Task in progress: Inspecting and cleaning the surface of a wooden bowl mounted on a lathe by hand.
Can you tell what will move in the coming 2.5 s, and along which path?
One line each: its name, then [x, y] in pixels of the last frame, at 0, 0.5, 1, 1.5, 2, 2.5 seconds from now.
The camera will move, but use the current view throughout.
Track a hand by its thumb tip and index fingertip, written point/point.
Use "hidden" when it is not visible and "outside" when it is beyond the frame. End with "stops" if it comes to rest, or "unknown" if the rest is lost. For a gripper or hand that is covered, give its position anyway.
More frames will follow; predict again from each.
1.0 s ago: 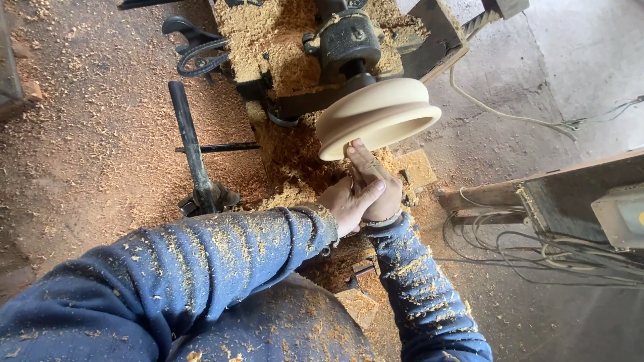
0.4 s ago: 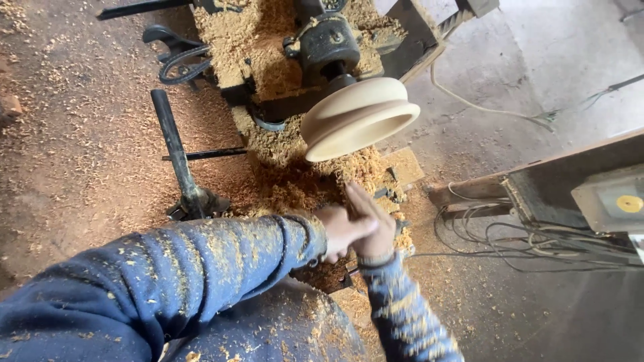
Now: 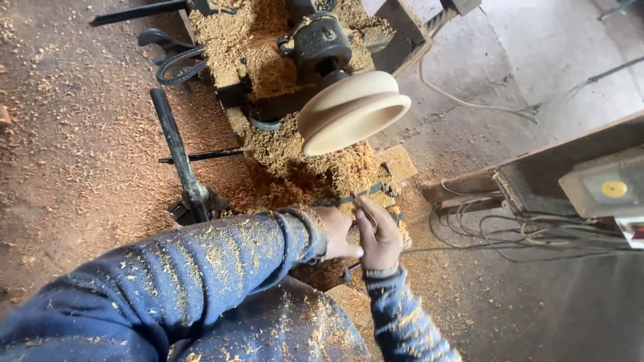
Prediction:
small folded piece of sandpaper: [362, 209] [320, 151] [317, 165] [357, 131] [338, 141] [332, 141]
left hand: [368, 248]/[343, 236] [327, 209]/[314, 174] [321, 204]/[315, 185] [321, 231]/[324, 217] [323, 210]/[311, 207] [307, 213]/[315, 210]
right hand: [359, 213]/[362, 199] [322, 165]/[324, 147] [311, 187]/[317, 168] [360, 145]/[360, 132] [338, 147]/[335, 142] [334, 145]/[330, 138]

